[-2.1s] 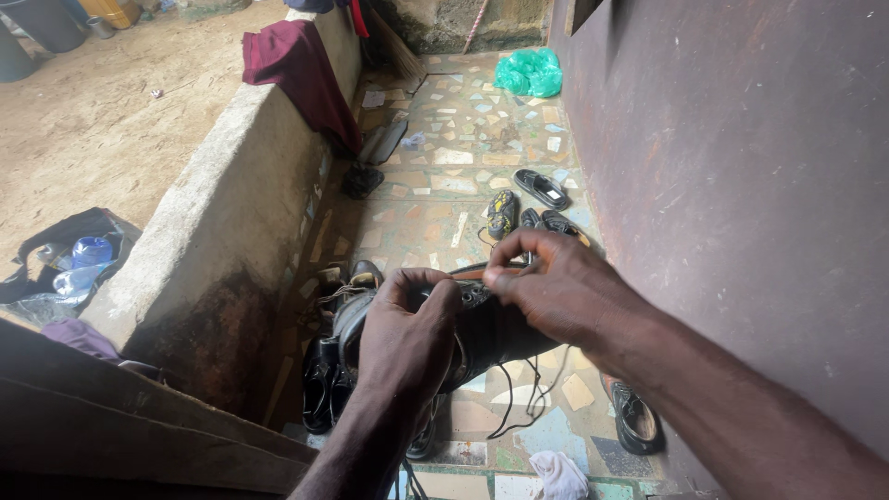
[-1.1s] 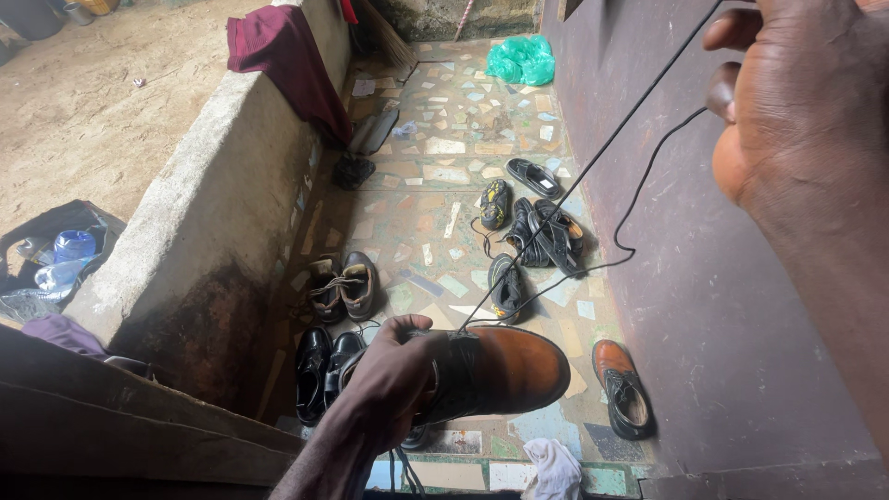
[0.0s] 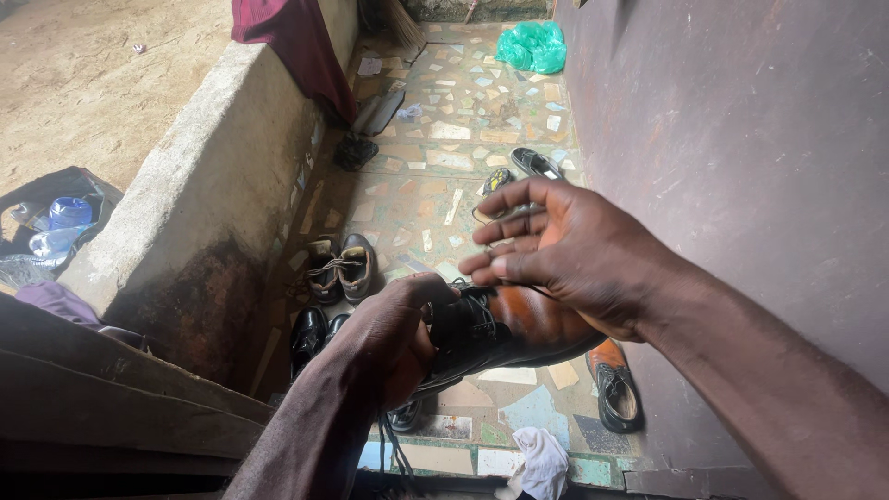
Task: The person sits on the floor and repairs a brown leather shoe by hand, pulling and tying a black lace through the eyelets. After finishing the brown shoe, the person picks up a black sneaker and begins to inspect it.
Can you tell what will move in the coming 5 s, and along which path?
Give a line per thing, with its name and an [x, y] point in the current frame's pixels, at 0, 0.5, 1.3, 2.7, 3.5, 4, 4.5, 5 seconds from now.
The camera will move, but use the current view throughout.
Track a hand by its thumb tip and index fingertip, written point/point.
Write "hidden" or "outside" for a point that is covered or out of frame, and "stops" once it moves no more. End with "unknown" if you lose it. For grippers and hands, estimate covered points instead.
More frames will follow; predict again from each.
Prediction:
brown and black leather shoe: [479, 333] [481, 330] [490, 332] [493, 336] [496, 342] [495, 350] [511, 351] [529, 349]
black shoelace: [479, 306] [485, 291] [502, 307] [504, 305] [510, 320] [499, 331] [513, 301] [526, 300]
left hand: [451, 288]/[466, 301] [450, 240]/[461, 272] [447, 245]/[450, 259] [447, 238]/[452, 262] [450, 238]/[455, 263] [450, 242]/[451, 267] [504, 315]/[497, 302] [514, 310]/[500, 310]
right hand: [499, 264]/[484, 216] [489, 279]/[480, 276] [494, 300]/[496, 296] [509, 291]/[513, 289] [508, 306]/[515, 313] [510, 337]/[516, 329] [514, 316]/[533, 314] [526, 298]/[529, 295]

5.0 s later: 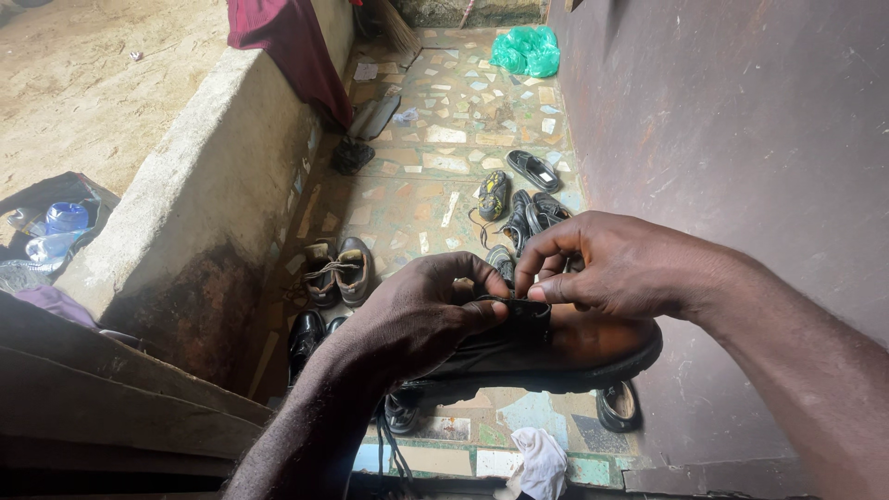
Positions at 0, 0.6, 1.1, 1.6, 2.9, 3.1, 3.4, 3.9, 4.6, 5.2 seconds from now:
brown and black leather shoe: [525, 347] [522, 354] [488, 341] [479, 317] [475, 273] [476, 279] [472, 280] [489, 315] [512, 310] [495, 322]
black shoelace: [522, 300] [522, 307] [491, 286] [561, 250] [516, 370] [527, 370] [530, 377] [489, 375] [508, 301] [495, 330]
left hand: [509, 309]/[496, 310] [507, 315]/[492, 315] [480, 283]/[463, 281] [458, 320]/[456, 316] [409, 237]/[448, 263] [422, 282]/[456, 288] [422, 278]/[454, 283] [477, 280]/[490, 284] [442, 273]/[470, 291] [472, 295]/[489, 281]
right hand: [522, 297]/[525, 295] [525, 301]/[518, 307] [499, 287]/[506, 287] [663, 83]/[663, 97] [492, 311]/[499, 334] [503, 320]/[513, 338] [496, 331]/[519, 344] [480, 256]/[497, 268] [581, 126]/[574, 158] [572, 131]/[538, 126]

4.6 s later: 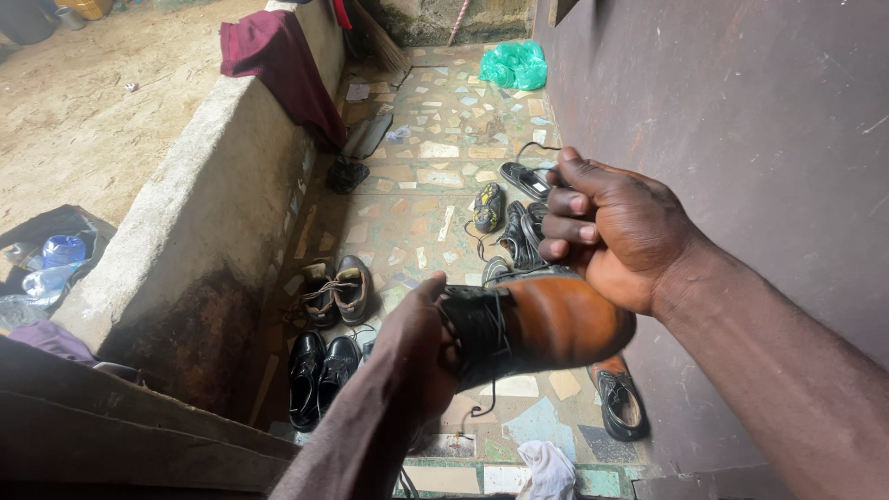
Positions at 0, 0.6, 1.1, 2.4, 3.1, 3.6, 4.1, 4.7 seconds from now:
brown and black leather shoe: [507, 328] [489, 344] [472, 359] [516, 357] [517, 362] [522, 368] [519, 371] [492, 365]
black shoelace: [500, 322] [488, 352] [483, 363] [509, 308] [508, 317] [516, 331] [516, 340] [493, 315]
left hand: [435, 293]/[465, 310] [465, 318]/[482, 302] [449, 301]/[455, 303] [476, 338]/[482, 326] [479, 339]/[475, 333] [482, 346]/[479, 340] [487, 348]/[479, 342] [472, 321]/[465, 316]
right hand: [563, 148]/[559, 179] [554, 154]/[522, 148] [497, 334]/[491, 312] [526, 258]/[518, 267] [510, 286]/[511, 298] [508, 301]/[513, 308] [505, 318]/[502, 322] [488, 344]/[494, 318]

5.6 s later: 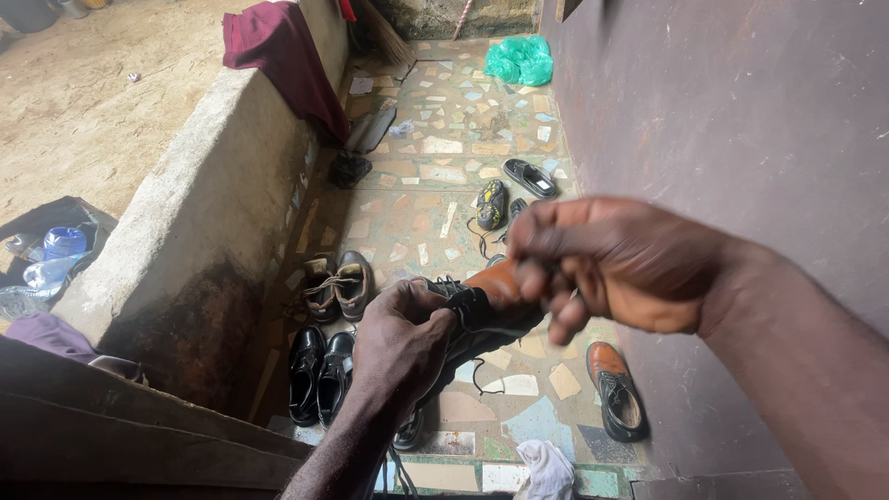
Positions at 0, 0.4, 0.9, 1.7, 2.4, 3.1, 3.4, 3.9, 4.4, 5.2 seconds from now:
brown and black leather shoe: [475, 314] [471, 308] [462, 391] [459, 288] [439, 291] [460, 262] [465, 268] [437, 277] [447, 283] [467, 310]
black shoelace: [479, 369] [521, 370] [501, 398] [497, 343] [489, 335] [475, 328] [555, 349] [484, 306] [573, 244] [546, 348]
left hand: [449, 316]/[441, 316] [459, 299]/[449, 303] [429, 327]/[451, 367] [408, 290]/[421, 291] [374, 283]/[382, 280] [400, 249]/[402, 230] [414, 262]/[416, 234] [399, 272]/[406, 236] [437, 270]/[415, 248] [450, 264]/[450, 253]
right hand: [526, 222]/[517, 254] [477, 316]/[494, 334] [496, 359]/[496, 369] [522, 362]/[551, 362] [554, 366]/[562, 381] [477, 293]/[483, 308] [504, 278]/[520, 300] [642, 85]/[652, 136] [818, 41]/[736, 72] [490, 261]/[483, 266]

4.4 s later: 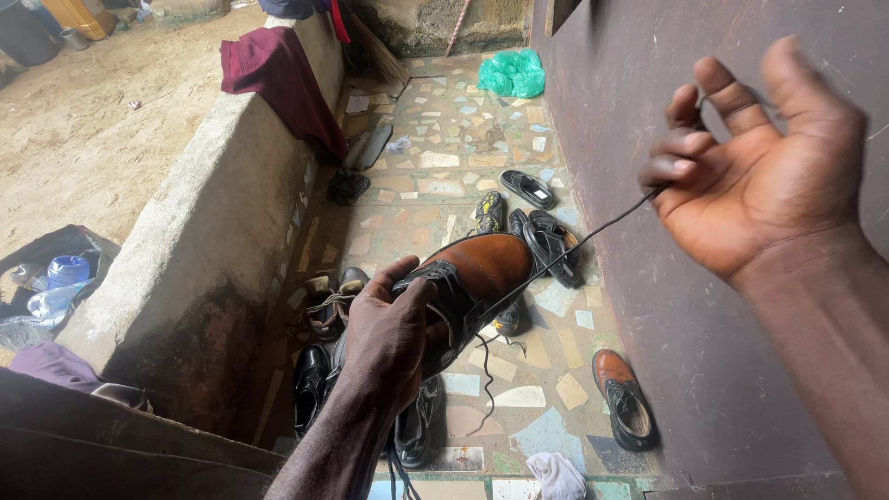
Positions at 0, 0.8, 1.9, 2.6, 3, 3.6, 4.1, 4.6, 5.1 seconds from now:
brown and black leather shoe: [447, 294] [468, 321] [476, 303] [476, 312] [476, 318] [482, 330] [494, 330] [486, 332] [498, 338]
black shoelace: [569, 253] [547, 357] [536, 363] [514, 388] [522, 388] [528, 386] [494, 253] [506, 294] [490, 265]
left hand: [436, 283]/[415, 261] [449, 276]/[449, 264] [450, 280]/[448, 262] [465, 280]/[461, 265] [466, 268]/[471, 264] [454, 267]/[468, 274] [447, 299]/[455, 291] [421, 313]/[439, 302] [441, 299]/[452, 286]
right hand: [797, 49]/[720, 80] [487, 273]/[481, 277] [514, 277]/[504, 279] [483, 287]/[490, 294] [482, 281]/[501, 266] [481, 290]/[483, 284] [567, 160]/[566, 159] [544, 207]/[550, 221] [499, 209]/[504, 250]

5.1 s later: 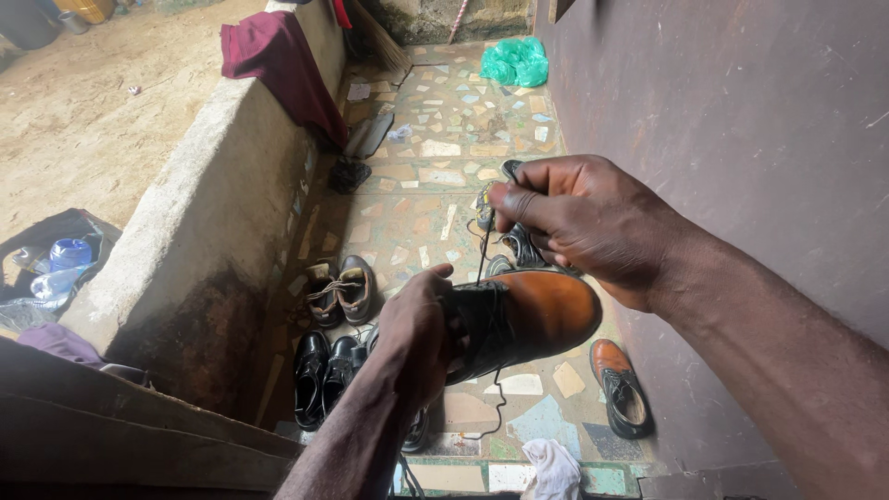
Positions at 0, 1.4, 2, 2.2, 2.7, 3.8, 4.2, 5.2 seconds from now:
brown and black leather shoe: [493, 325] [536, 327] [537, 339] [524, 314] [514, 321] [521, 325] [521, 339] [519, 342]
black shoelace: [485, 250] [538, 226] [560, 212] [531, 226] [559, 202] [507, 307] [504, 372] [504, 377]
left hand: [436, 285]/[448, 273] [487, 293]/[490, 273] [488, 284]/[491, 278] [457, 274]/[463, 264] [478, 302]/[461, 278] [477, 309]/[481, 254] [480, 310]/[481, 260] [482, 309]/[478, 266]
right hand: [494, 193]/[500, 235] [580, 108]/[574, 143] [554, 149]/[539, 180] [541, 151]/[514, 218] [622, 49]/[585, 108] [494, 291]/[488, 284] [510, 312]/[488, 313] [511, 312]/[483, 309]

